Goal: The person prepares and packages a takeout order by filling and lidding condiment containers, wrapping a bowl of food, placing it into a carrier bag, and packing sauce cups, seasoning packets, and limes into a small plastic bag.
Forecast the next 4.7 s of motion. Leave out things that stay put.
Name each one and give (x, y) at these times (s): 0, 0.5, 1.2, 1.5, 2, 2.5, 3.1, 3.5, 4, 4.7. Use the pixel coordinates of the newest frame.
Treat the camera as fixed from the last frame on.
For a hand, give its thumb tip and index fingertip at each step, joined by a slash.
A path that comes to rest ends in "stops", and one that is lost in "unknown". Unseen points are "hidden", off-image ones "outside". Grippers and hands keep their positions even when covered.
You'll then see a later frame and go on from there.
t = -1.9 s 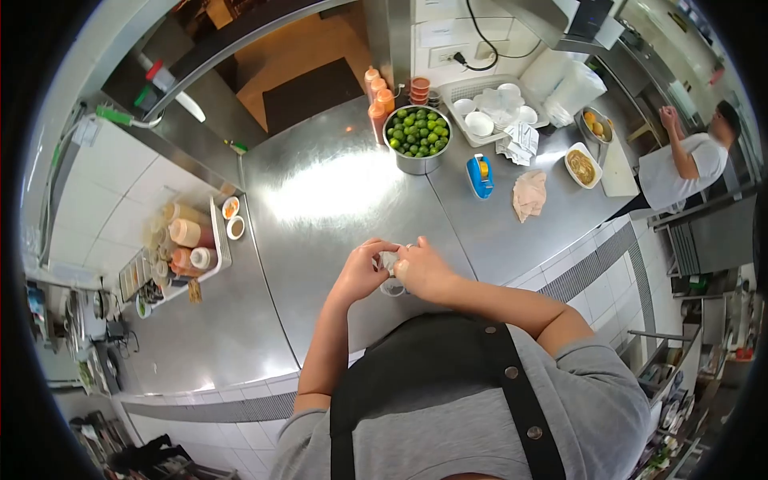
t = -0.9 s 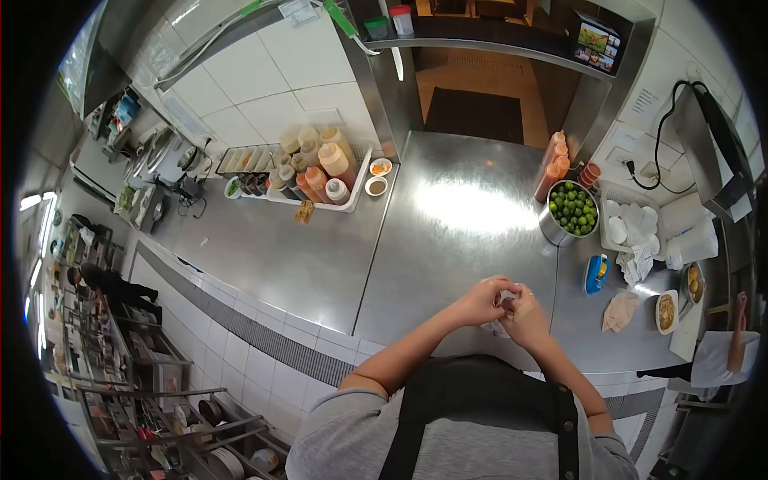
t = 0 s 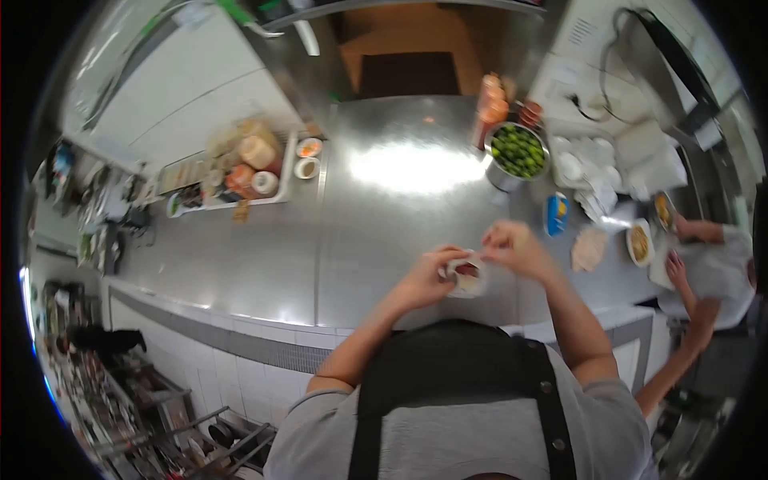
small green lime: hidden hidden hidden hidden hidden (483, 272) (525, 163) hidden hidden hidden
left hand: (450, 278)/(471, 253) (445, 285)/(466, 255) (452, 289)/(473, 259) (450, 288)/(472, 259) (449, 281)/(471, 248) (447, 286)/(474, 257) (445, 283)/(467, 259) (448, 276)/(468, 245) (467, 283)/(481, 259) (497, 286)/(508, 278)
right hand: (487, 249)/(493, 247) (530, 163)/(526, 142) (527, 153)/(518, 141) (523, 143)/(520, 134) (473, 277)/(465, 273) (489, 272)/(486, 263) (522, 165)/(523, 156) (487, 266)/(480, 251) (451, 289)/(462, 262) (513, 247)/(508, 244)

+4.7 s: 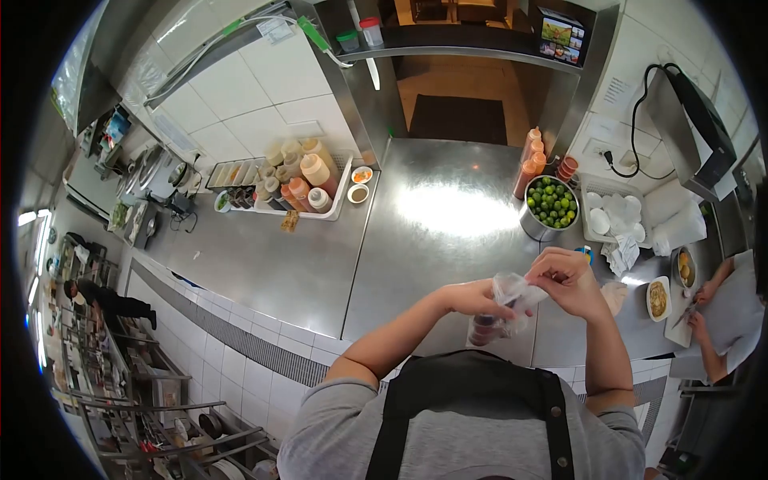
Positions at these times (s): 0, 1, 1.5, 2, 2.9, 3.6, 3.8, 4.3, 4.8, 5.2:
small clear plastic bag with sauce cups: (499, 310) (482, 318) (485, 314) (501, 302) (559, 265) (506, 269) (502, 281) (501, 287) (502, 291) (502, 296)
left hand: (516, 317)/(527, 312) (495, 303)/(497, 307) (499, 296)/(504, 298) (509, 286)/(508, 288) (545, 252)/(543, 252) (505, 257)/(503, 255) (503, 270)/(504, 266) (501, 280)/(504, 276) (504, 283)/(503, 278) (503, 286)/(500, 283)
right hand: (534, 281)/(531, 277) (509, 295)/(501, 297) (507, 293)/(504, 297) (524, 292)/(528, 289) (529, 262)/(516, 255) (516, 260)/(517, 259) (511, 268)/(512, 272) (506, 273)/(508, 273) (507, 280)/(504, 278) (507, 285)/(504, 283)

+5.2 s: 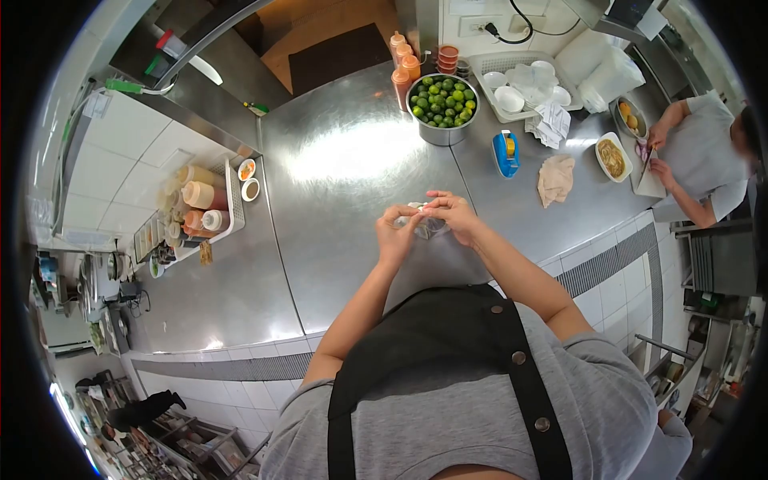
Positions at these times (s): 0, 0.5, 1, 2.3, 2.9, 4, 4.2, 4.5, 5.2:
small clear plastic bag with sauce cups: (427, 224) (418, 223) (417, 221) (434, 213) (488, 198) stops
small white condiment cup: hidden hidden hidden hidden hidden (279, 356) (261, 384) (240, 403) (163, 381)
left hand: (421, 215)/(417, 213) (414, 216)/(410, 215) (411, 210)/(410, 209) (417, 203)/(419, 202) (425, 275)/(424, 272) (279, 370)/(255, 359) (271, 389)/(241, 375) (248, 405)/(228, 398) (167, 379)/(157, 380)
right hand: (425, 211)/(423, 210) (420, 225)/(424, 219) (423, 225)/(427, 220) (444, 215)/(446, 213) (508, 81)/(507, 75) (286, 336)/(283, 336) (259, 375)/(257, 372) (236, 394)/(235, 390) (173, 368)/(164, 370)

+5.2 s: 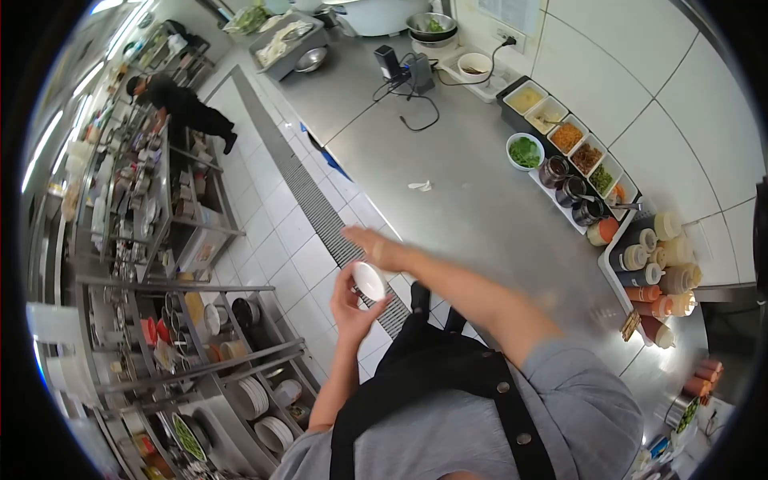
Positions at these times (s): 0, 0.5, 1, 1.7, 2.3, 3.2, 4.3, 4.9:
small white condiment cup: (368, 282) (354, 107) (381, 94) (512, 118) (514, 120) (538, 111) (506, 112) (526, 111)
left hand: (387, 296)/(353, 261) (372, 117)/(345, 93) (398, 106)/(376, 80) (515, 134)/(508, 105) (514, 135)/(512, 106) (539, 125)/(535, 99) (507, 125)/(508, 100) (527, 126)/(525, 100)
right hand: (371, 247)/(350, 228) (430, 187)/(431, 179) (376, 219)/(375, 215) (556, 128)/(558, 129) (558, 134)/(556, 138) (565, 128)/(564, 121) (552, 124)/(553, 127) (570, 123)/(569, 126)

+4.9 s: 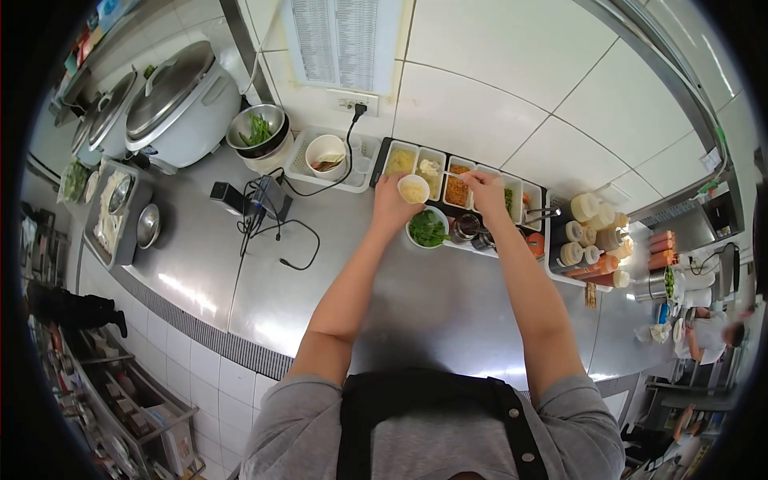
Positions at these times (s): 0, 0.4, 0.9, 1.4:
small white condiment cup: (413, 190) (417, 188) (410, 194) (403, 306)
small metal spoon: (446, 172) (437, 195) (441, 183) (426, 193)
left hand: (421, 206)/(406, 176) (426, 205)/(409, 175) (414, 212)/(406, 179) (407, 321)/(397, 290)
right hand: (464, 178)/(462, 179) (455, 204)/(451, 194) (460, 197)/(456, 189) (432, 199)/(434, 182)

